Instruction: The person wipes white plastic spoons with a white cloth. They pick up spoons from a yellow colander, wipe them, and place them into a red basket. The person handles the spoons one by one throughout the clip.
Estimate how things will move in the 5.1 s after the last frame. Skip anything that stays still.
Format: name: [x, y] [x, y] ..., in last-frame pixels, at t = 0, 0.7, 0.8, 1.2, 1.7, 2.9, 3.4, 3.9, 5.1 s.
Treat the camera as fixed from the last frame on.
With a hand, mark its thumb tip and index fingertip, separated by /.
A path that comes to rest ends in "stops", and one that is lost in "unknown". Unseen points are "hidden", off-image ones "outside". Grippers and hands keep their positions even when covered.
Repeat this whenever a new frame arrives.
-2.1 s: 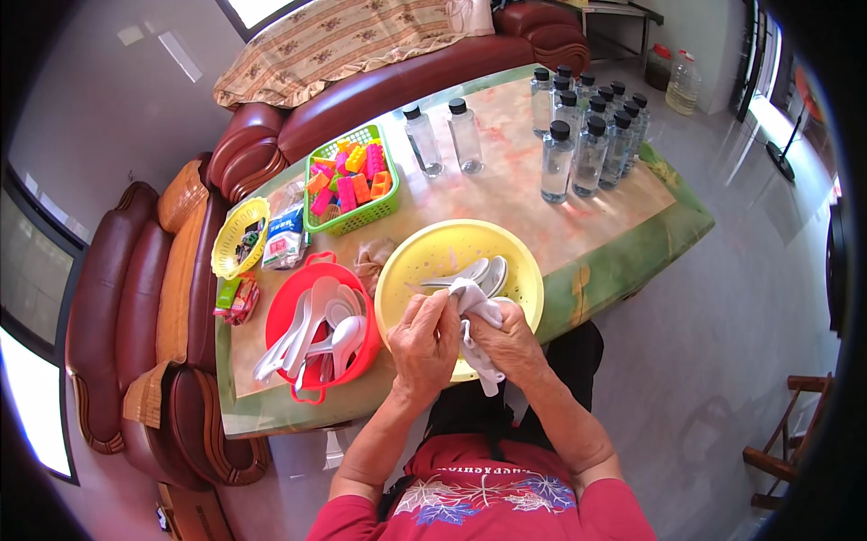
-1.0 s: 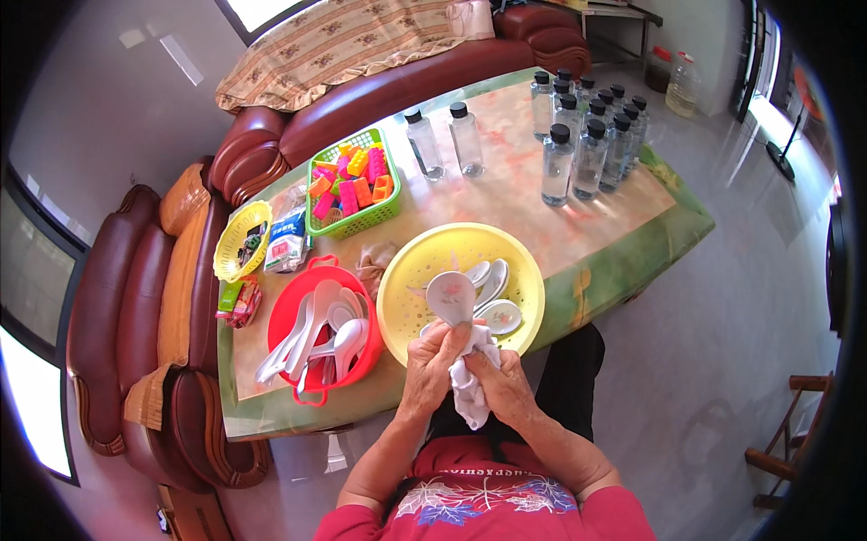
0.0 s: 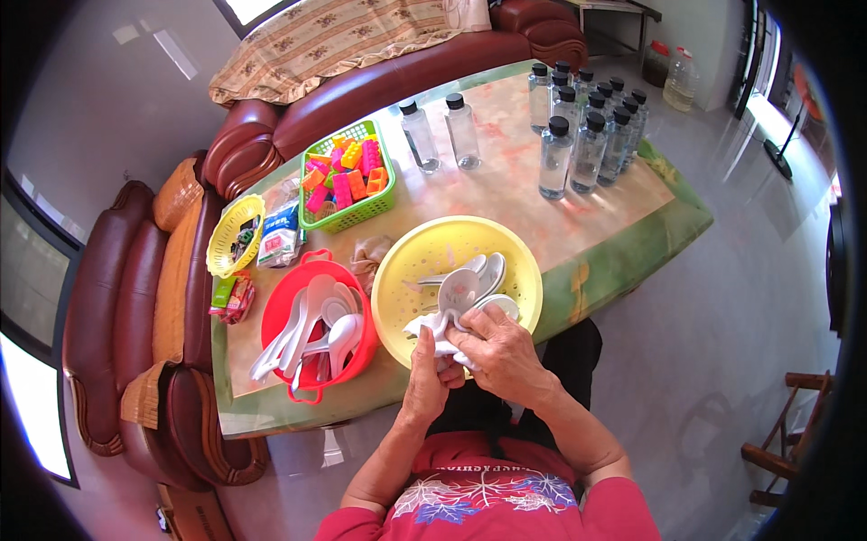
white cloth: [442, 333] [456, 313] [457, 309] [501, 293] [475, 282] [486, 319] [471, 388] [482, 398] [536, 375]
white plastic soup spoon: [457, 296] [462, 321] [460, 331] [480, 331] [461, 317] [469, 328] [479, 330] [329, 305] [346, 334]
left hand: [417, 327]/[457, 330] [461, 347]/[450, 330] [465, 352]/[453, 336] [463, 350]/[455, 329] [461, 347]/[468, 335] [464, 371]/[473, 335] [438, 365]/[463, 332] [320, 325]/[314, 311] [457, 328]/[449, 316]
right hand: [464, 359]/[454, 332] [463, 331]/[461, 306] [468, 324]/[466, 304] [512, 276]/[496, 276] [468, 311]/[479, 279] [477, 332]/[479, 313] [458, 393]/[455, 377] [493, 384]/[481, 379] [552, 355]/[543, 348]

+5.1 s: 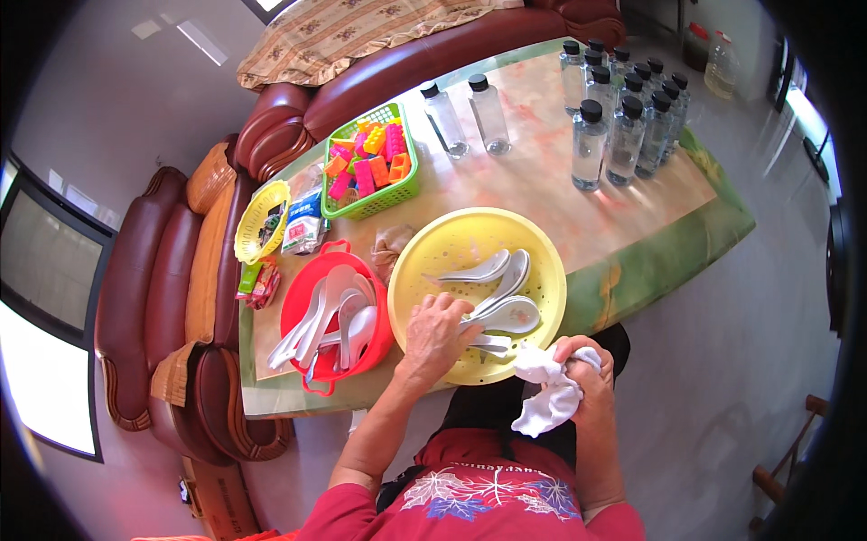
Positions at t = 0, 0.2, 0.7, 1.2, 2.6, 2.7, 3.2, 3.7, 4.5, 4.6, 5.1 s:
white cloth: [549, 388] [555, 388] [548, 395] [523, 285] [471, 367] [472, 358] [532, 292] [509, 307] [498, 307] [500, 296] [475, 351]
white plastic soup spoon: [507, 315] [503, 314] [496, 321] [485, 311] [468, 311] [471, 309] [488, 319] [490, 347] [480, 339] [475, 335] [458, 306]
left hand: [475, 327]/[468, 313] [475, 328]/[466, 321] [470, 316]/[461, 310] [478, 341]/[485, 337] [435, 338]/[466, 331] [441, 334]/[469, 333] [472, 342]/[487, 345] [482, 352]/[489, 342] [474, 355]/[488, 340] [467, 351]/[483, 344] [442, 327]/[456, 313]
right hand: [568, 367]/[559, 360] [574, 368]/[567, 362] [566, 376]/[559, 365] [517, 304]/[532, 267] [467, 375]/[460, 352] [469, 362]/[464, 341] [531, 286]/[524, 262] [497, 301]/[498, 281] [483, 303]/[493, 282] [498, 288]/[493, 277] [456, 353]/[463, 329]

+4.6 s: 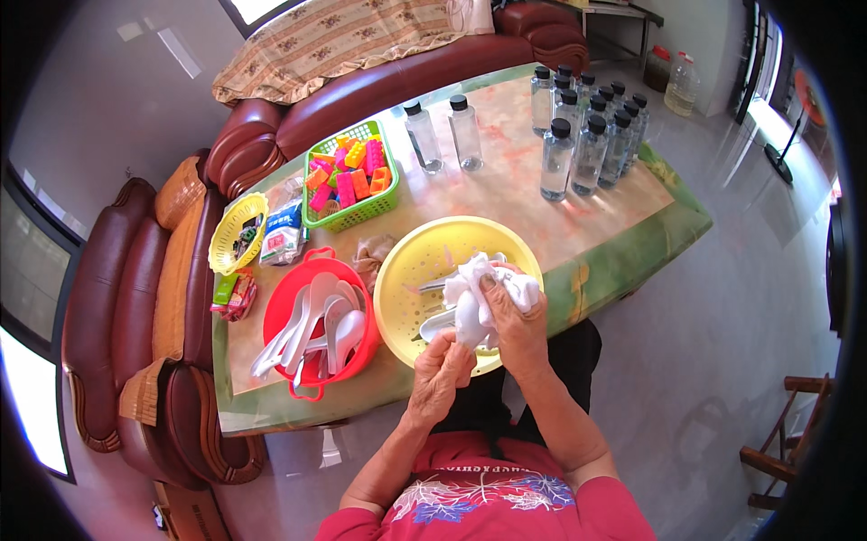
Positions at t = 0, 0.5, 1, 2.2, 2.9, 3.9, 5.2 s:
white cloth: [488, 288] [465, 344] [456, 352] [443, 370] [449, 310] [456, 312] [519, 346]
white plastic soup spoon: [469, 323] [452, 297] [433, 299] [425, 312] [439, 328] [450, 358] [340, 323]
left hand: [458, 343]/[472, 337] [432, 322]/[445, 309] [436, 316]/[423, 286] [401, 319]/[430, 298] [421, 318]/[443, 294] [431, 334]/[451, 317] [346, 332]/[336, 309]
right hand: [486, 280]/[480, 271] [447, 346]/[452, 324] [454, 343]/[459, 325] [449, 386]/[437, 363] [447, 330]/[449, 297] [456, 323]/[452, 290] [519, 363]/[522, 334]

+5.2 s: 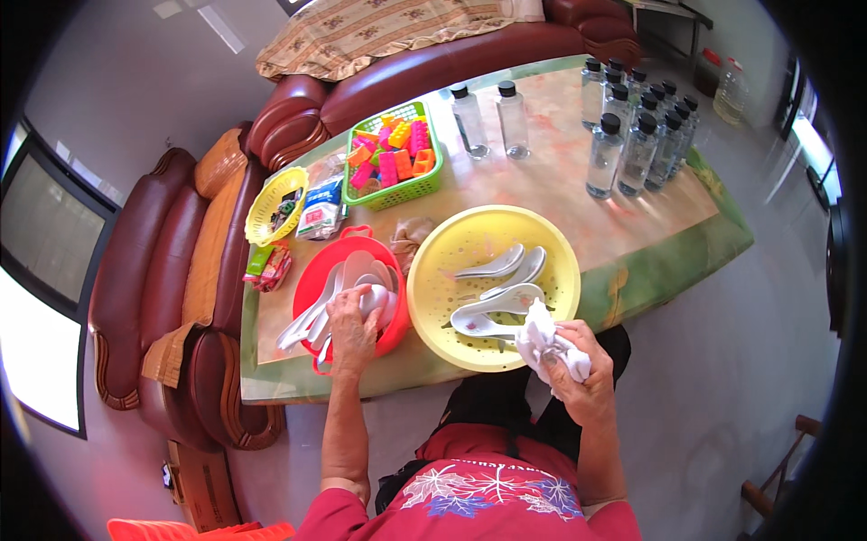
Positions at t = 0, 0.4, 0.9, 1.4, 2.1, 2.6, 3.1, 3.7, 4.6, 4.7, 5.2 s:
white cloth: [549, 346] [570, 337] [575, 339] [572, 350] [548, 289] [485, 335] [505, 274] [522, 324] [527, 254] [518, 268] [489, 298]
white plastic soup spoon: [508, 300] [508, 300] [513, 300] [509, 296] [497, 281] [493, 284] [488, 299] [511, 285] [524, 307] [508, 309] [477, 325]
left hand: [377, 312]/[368, 288] [443, 305]/[435, 285] [479, 310]/[473, 301] [474, 299]/[467, 291] [486, 311]/[495, 310] [456, 306]/[494, 307] [458, 305]/[495, 309] [464, 299]/[506, 314] [512, 327]/[523, 320] [497, 316]/[509, 303] [487, 324]/[502, 317]
right hand: [546, 363]/[553, 335] [568, 352]/[573, 325] [573, 356]/[578, 330] [568, 365]/[573, 339] [547, 306]/[561, 279] [486, 344]/[482, 318] [505, 299]/[507, 272] [528, 336]/[532, 316] [540, 238]/[528, 238] [523, 260]/[519, 247] [488, 310]/[497, 285]

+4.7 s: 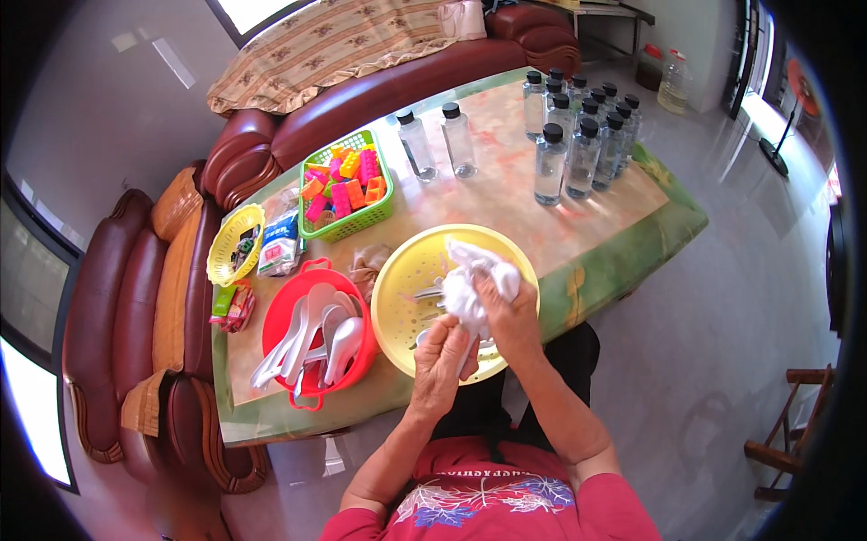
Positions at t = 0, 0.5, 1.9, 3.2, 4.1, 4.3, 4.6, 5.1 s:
white cloth: [475, 281] [451, 313] [441, 350] [438, 345] [456, 420] [463, 340] [458, 330] [467, 301]
white plastic soup spoon: [470, 322] [443, 340] [404, 300] [446, 337] [414, 327] [437, 341] [452, 360] [447, 314]
left hand: [461, 330]/[471, 317] [453, 339]/[467, 331] [392, 300]/[407, 286] [415, 323]/[447, 305] [387, 319]/[420, 306] [415, 327]/[447, 315] [467, 360]/[464, 334] [454, 339]/[460, 340]
right hand: [479, 273]/[474, 262] [452, 325]/[457, 301] [462, 364]/[462, 351] [442, 347]/[436, 323] [460, 416]/[451, 396] [472, 351]/[467, 321] [468, 335]/[457, 309] [464, 306]/[464, 291]

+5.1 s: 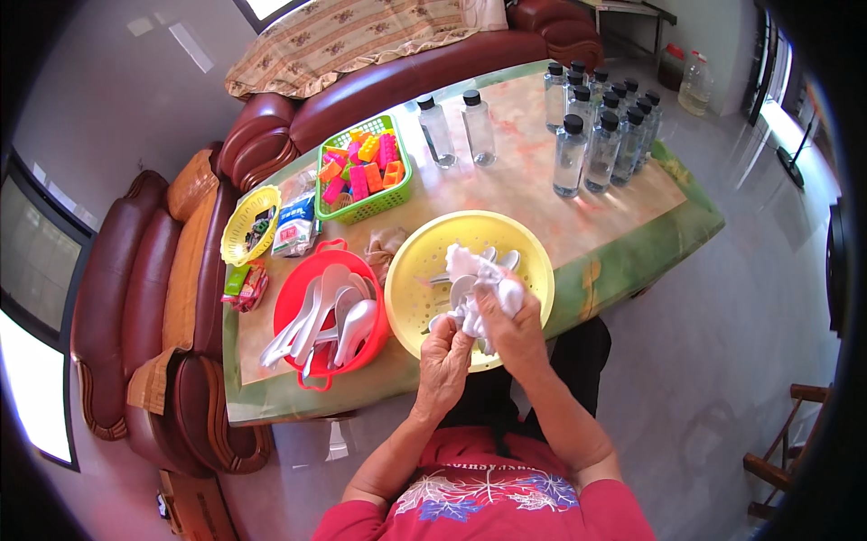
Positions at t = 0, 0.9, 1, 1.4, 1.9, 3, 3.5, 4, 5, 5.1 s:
white cloth: [482, 287] [470, 354] [481, 354] [467, 300] [464, 318] [462, 394] [479, 387] [493, 386] [515, 371] [529, 357]
white plastic soup spoon: [462, 299] [459, 297] [451, 300] [462, 337] [438, 300] [340, 286] [350, 311] [351, 315] [353, 323] [353, 323]
white plastic soup spoon: [455, 327] [455, 327] [455, 327] [455, 327] [455, 327] [455, 327] [455, 327] [455, 327] [421, 286] [419, 289]
left hand: [468, 325]/[474, 326] [441, 309]/[454, 320] [442, 311]/[455, 321] [462, 342]/[475, 349] [452, 320]/[444, 301] [349, 295]/[342, 277] [349, 325]/[338, 299] [385, 320]/[372, 299] [419, 289]/[422, 285] [410, 290]/[417, 286]
right hand: [479, 291]/[480, 277] [469, 366]/[463, 346] [486, 363]/[482, 347] [473, 303]/[474, 282] [458, 322]/[461, 300] [458, 397]/[448, 382] [475, 389]/[465, 375] [489, 389]/[480, 376] [514, 365]/[510, 354] [526, 351]/[524, 339]

